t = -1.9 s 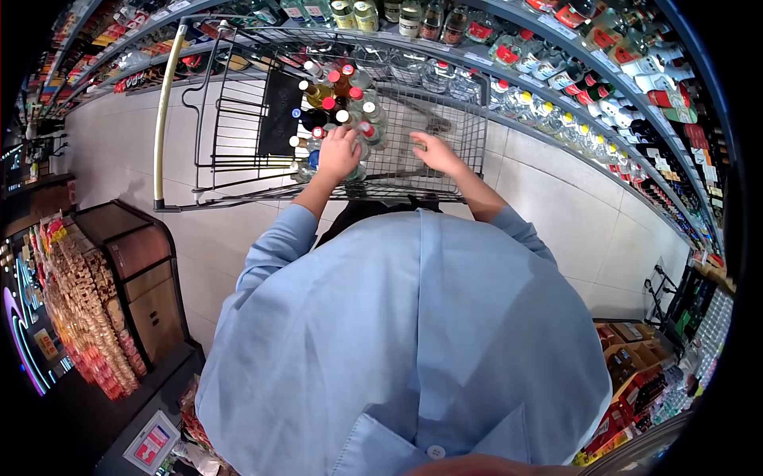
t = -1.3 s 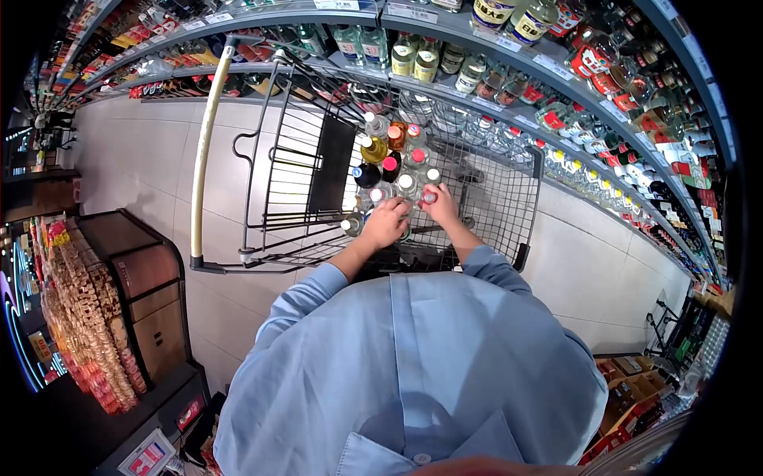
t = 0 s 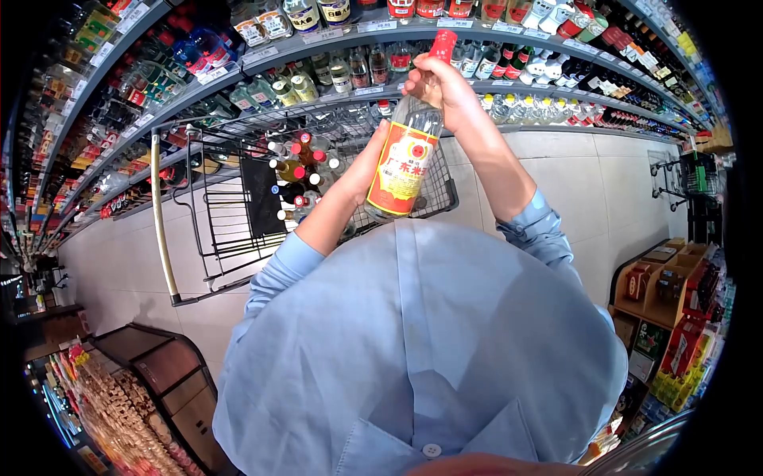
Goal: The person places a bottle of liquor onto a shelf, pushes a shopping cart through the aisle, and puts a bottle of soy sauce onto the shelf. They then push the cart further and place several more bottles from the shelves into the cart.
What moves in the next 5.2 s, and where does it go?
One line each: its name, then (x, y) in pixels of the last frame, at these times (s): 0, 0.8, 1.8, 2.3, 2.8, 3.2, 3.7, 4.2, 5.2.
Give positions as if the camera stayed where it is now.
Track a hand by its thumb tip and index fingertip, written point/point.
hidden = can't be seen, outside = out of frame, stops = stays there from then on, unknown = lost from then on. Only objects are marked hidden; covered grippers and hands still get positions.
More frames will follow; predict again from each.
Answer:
clear liquor bottle with red cap and red-yellow label: (408, 145) (351, 166) (260, 192) (251, 198) (134, 267) (98, 298) (85, 278) (71, 217) (68, 192)
left hand: (381, 119)/(421, 137) (338, 137)/(373, 154) (254, 178)/(285, 175) (232, 206)/(261, 203) (136, 272)/(154, 256) (104, 296)/(112, 287) (93, 288)/(101, 280) (75, 231)/(84, 226) (75, 194)/(81, 191)
right hand: (418, 60)/(415, 62) (378, 82)/(376, 93) (306, 108)/(307, 111) (307, 107)/(306, 117) (151, 167)/(154, 182) (91, 236)/(94, 243) (80, 228)/(81, 234) (75, 176)/(75, 182) (76, 160)/(77, 162)

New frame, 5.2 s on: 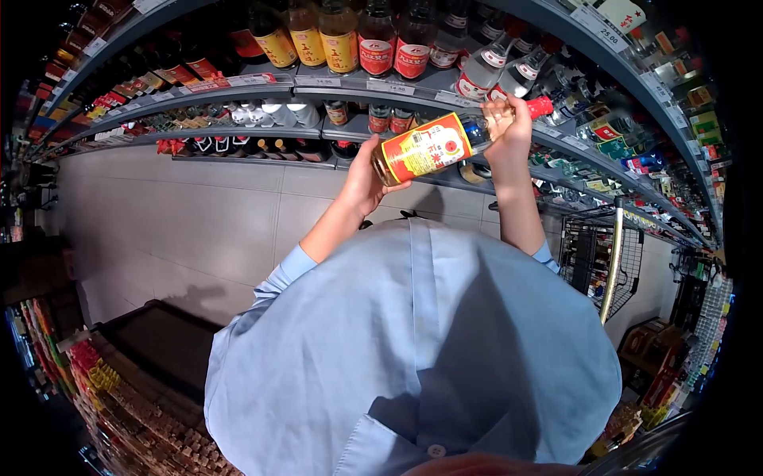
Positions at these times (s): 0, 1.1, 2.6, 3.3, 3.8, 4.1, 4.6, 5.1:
clear liquor bottle with red cap and red-yellow label: (444, 142) (376, 156) (365, 117) (359, 114) stops
left hand: (376, 135)/(402, 142) (304, 160)/(327, 165) (343, 124)/(352, 119) (328, 116)/(328, 115) (335, 107)/(331, 98) (338, 107)/(333, 101) (337, 106)/(331, 99) (333, 110)/(325, 99)
right hand: (509, 95)/(505, 100) (386, 98)/(387, 102) (342, 116)/(344, 110) (350, 95)/(357, 89) (350, 92)/(359, 87) (347, 93)/(356, 87) (350, 92)/(358, 88) (348, 100)/(354, 95)

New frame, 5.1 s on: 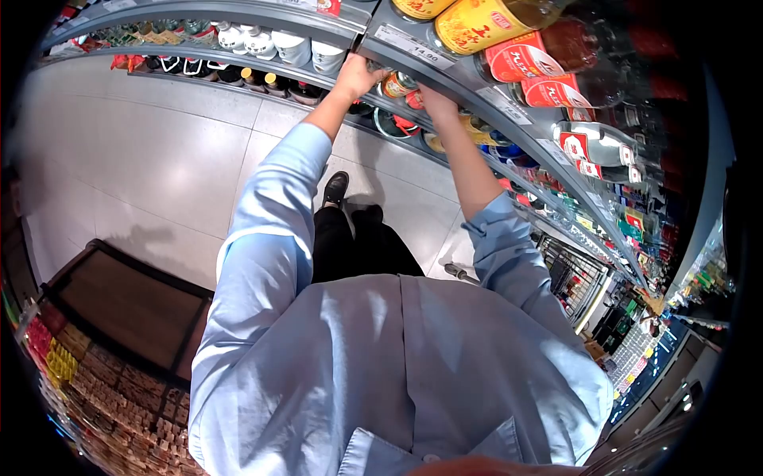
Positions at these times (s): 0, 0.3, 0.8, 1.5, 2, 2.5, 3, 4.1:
left hand: (385, 77)/(378, 57) (369, 166)/(371, 153) (433, 203)/(436, 202) (542, 329)/(535, 330) (573, 360)/(572, 359) (564, 349)/(566, 344) (568, 351)/(563, 346) (549, 353)/(547, 345)
right hand: (415, 76)/(421, 68) (415, 178)/(412, 168) (474, 248)/(470, 235) (555, 367)/(563, 369) (557, 360)/(560, 356) (559, 361)/(562, 355) (557, 356)/(558, 353) (544, 348)/(539, 345)

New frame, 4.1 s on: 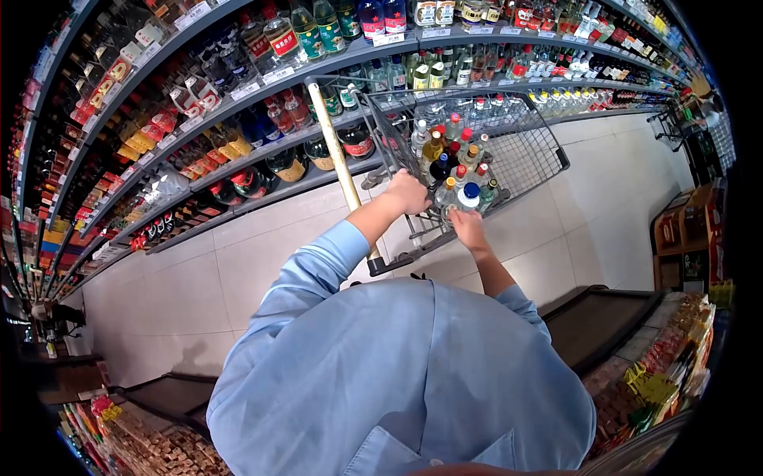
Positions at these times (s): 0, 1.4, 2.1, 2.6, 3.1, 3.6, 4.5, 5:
clear liquor bottle with white cap and cream-blue label: (483, 145) (483, 145) (483, 145) (483, 145) (483, 145) (483, 145) (483, 145) (263, 203)
left hand: (428, 204)/(414, 200) (330, 240)/(320, 239) (266, 252)/(263, 246) (230, 252)/(223, 252) (268, 245)/(264, 242) (249, 244)/(250, 255) (230, 247)/(226, 244) (238, 212)/(236, 206)
right hand: (451, 213)/(450, 219) (427, 229)/(431, 228) (363, 234)/(374, 235) (319, 237)/(324, 239) (344, 222)/(346, 216) (338, 218)/(341, 216) (278, 202)/(277, 191) (259, 208)/(258, 201)

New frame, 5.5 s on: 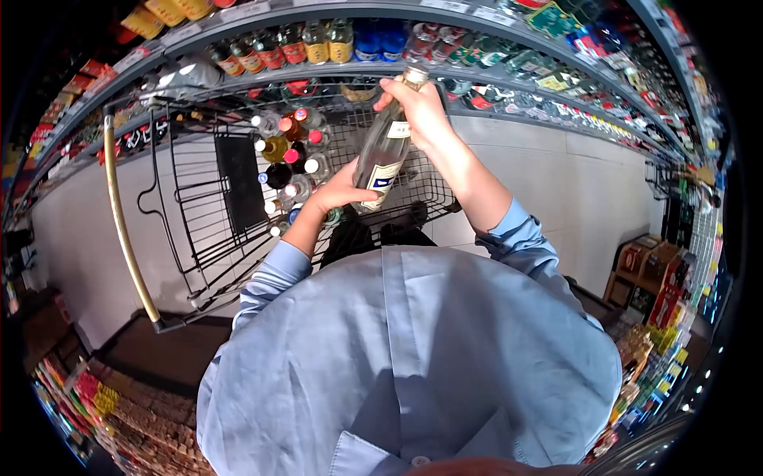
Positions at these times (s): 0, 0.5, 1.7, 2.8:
clear liquor bottle with white cap and cream-blue label: (385, 151) (574, 209) (634, 168) (656, 177)
left hand: (378, 199)/(380, 153) (506, 193)/(520, 211) (616, 154)/(611, 172) (631, 171)/(624, 177)
right hand: (382, 84)/(385, 96) (564, 124)/(562, 132) (648, 162)/(645, 165) (652, 158)/(651, 163)

